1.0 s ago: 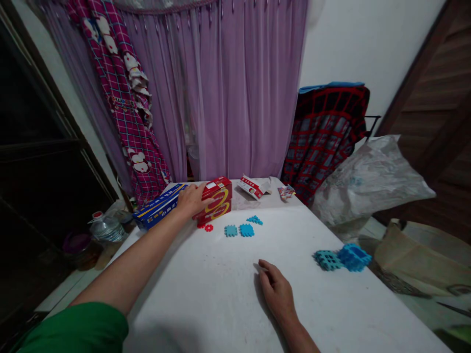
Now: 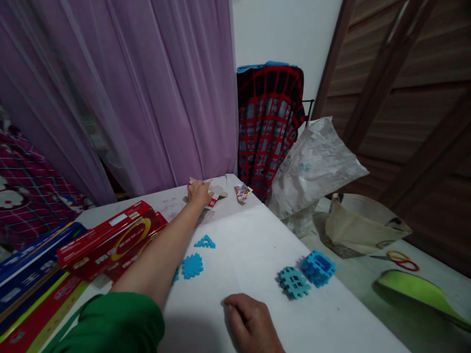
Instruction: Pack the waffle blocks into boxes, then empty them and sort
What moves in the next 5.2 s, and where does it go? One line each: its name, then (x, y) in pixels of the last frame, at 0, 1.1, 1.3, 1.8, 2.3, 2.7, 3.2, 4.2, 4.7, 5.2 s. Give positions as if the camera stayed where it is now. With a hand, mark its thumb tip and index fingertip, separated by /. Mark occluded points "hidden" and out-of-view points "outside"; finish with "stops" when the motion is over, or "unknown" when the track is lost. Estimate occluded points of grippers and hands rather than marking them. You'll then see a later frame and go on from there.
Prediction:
white and red carton: (208, 195) outside outside outside outside outside outside outside outside outside
blue square waffle block: (192, 266) (192, 266) (192, 266) (192, 266) (192, 266) (192, 266) (192, 266) (188, 297) outside (199, 310)
left hand: (211, 193)/(209, 186) outside outside outside outside outside outside outside outside (185, 316)/(193, 303)
right hand: (231, 309)/(221, 308) (245, 319)/(239, 306) (245, 341)/(239, 322) outside outside (151, 329)/(159, 338) (191, 309)/(193, 300) (198, 296)/(207, 269) (223, 311)/(226, 297) (239, 308)/(236, 305)

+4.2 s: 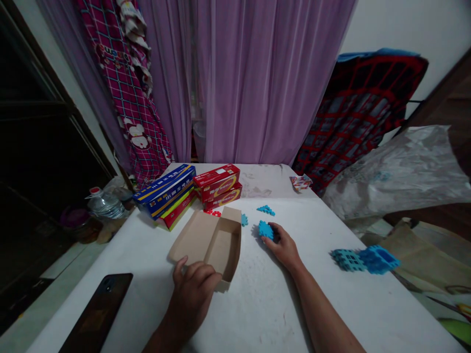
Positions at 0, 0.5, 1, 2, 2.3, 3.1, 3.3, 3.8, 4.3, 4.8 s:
white and red carton: (219, 250) (224, 261) stops
blue square waffle block: (266, 230) (265, 245) (266, 243) (265, 240) (228, 234) (228, 242) stops
light teal square waffle block: (244, 220) (244, 220) (244, 220) (244, 220) (244, 220) (252, 217) (254, 217) (260, 215) (223, 254) (221, 265)
left hand: (209, 279)/(221, 279) (251, 271)/(257, 266) (256, 243)/(259, 239) (263, 254)/(255, 236) (224, 247)/(226, 225) (249, 225)/(246, 219) (242, 232)/(246, 221) (258, 228)/(255, 215) (220, 271)/(223, 255) (222, 248)/(227, 241)
right hand: (263, 237)/(267, 225) (287, 250)/(284, 245) (300, 252)/(293, 252) (299, 254)/(291, 253) (298, 255)/(291, 254) (299, 254)/(291, 253) (298, 253)/(290, 253) (298, 252)/(290, 252) (296, 255)/(290, 254) (296, 256)/(291, 254)

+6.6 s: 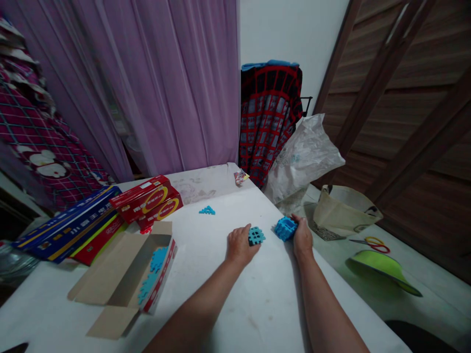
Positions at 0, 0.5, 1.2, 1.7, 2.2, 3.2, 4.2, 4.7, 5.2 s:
teal waffle block cube: (255, 236) (223, 245) (151, 255) (155, 259) (154, 260) (156, 254) stops
blue open waffle block cube: (286, 228) (257, 233) (257, 233) (257, 233) (257, 233) (257, 233) (251, 230) (146, 274) (149, 282)
left hand: (257, 245)/(250, 226) (223, 252)/(219, 233) (151, 267)/(152, 237) (146, 264)/(152, 242) (153, 274)/(149, 267) (198, 254)/(199, 237) (256, 241)/(245, 218) (144, 286)/(140, 259) (123, 285)/(136, 267)
right hand: (303, 216)/(289, 216) (284, 223)/(273, 220) (282, 234)/(276, 232) (280, 235)/(274, 234) (280, 236)/(273, 234) (281, 234)/(274, 233) (284, 231)/(275, 230) unknown

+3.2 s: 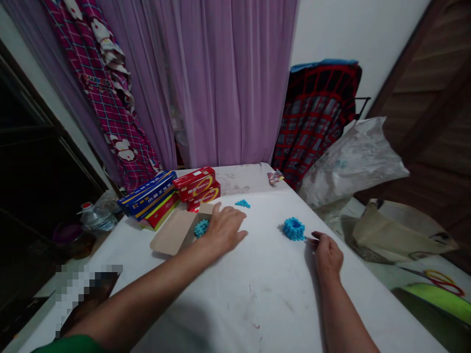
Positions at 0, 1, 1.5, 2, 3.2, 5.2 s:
blue open waffle block cube: (294, 229) (290, 225) (199, 241) (200, 248) (200, 248) hidden
blue flat waffle panel: hidden (296, 233) (296, 233) (296, 233) (283, 233) (203, 239)
left hand: (245, 233)/(245, 220) (296, 234)/(285, 213) (201, 248)/(196, 228) (188, 243)/(194, 233) (287, 242)/(276, 218) (198, 237)/(202, 226)

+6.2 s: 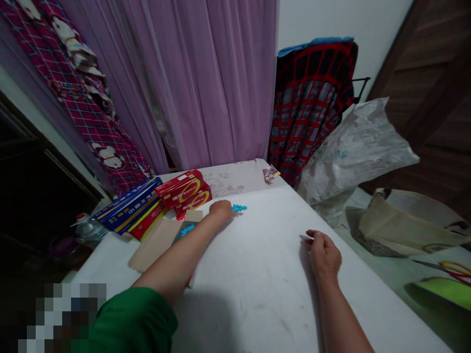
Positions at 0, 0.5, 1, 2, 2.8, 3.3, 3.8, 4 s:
white and red carton: (172, 243) (172, 243) (172, 243) (172, 243) (172, 243) (187, 252) (188, 258) (192, 253)
blue triangular waffle block: (238, 208) (186, 234) hidden hidden hidden hidden hidden hidden
left hand: (234, 214)/(229, 213) (184, 241)/(178, 243) (186, 248)/(177, 251) (128, 278)/(125, 297) (198, 321)/(183, 289) (184, 289)/(181, 265) (164, 255)/(172, 246) (180, 251)/(179, 244)
right hand: (316, 233)/(307, 232) (315, 237)/(306, 235) (315, 238)/(306, 235) (268, 228)/(264, 228) (212, 226)/(210, 223) (220, 244)/(218, 240) (222, 245)/(225, 249) (222, 245)/(225, 243)

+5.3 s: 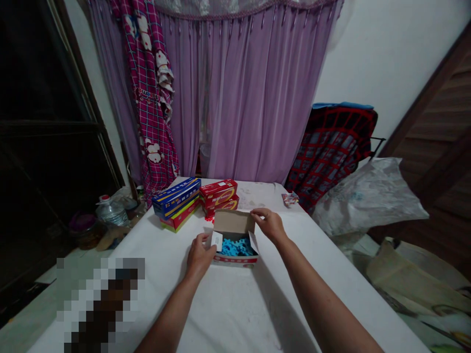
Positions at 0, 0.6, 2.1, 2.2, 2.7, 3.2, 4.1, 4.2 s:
white and red carton: (235, 244) (233, 249) (238, 249) (238, 250) (244, 229) (248, 232) stops
left hand: (212, 247)/(208, 235) (208, 246)/(209, 234) (231, 265)/(239, 238) (231, 267)/(240, 239) (244, 234)/(241, 214) (231, 243)/(221, 223) (226, 251)/(226, 234) (222, 255)/(223, 238)
right hand: (252, 217)/(249, 215) (256, 250)/(250, 245) (265, 257)/(261, 247) (269, 258)/(265, 248) (281, 249)/(278, 241) (279, 245)/(276, 238) (277, 256)/(276, 250) (279, 260)/(278, 253)

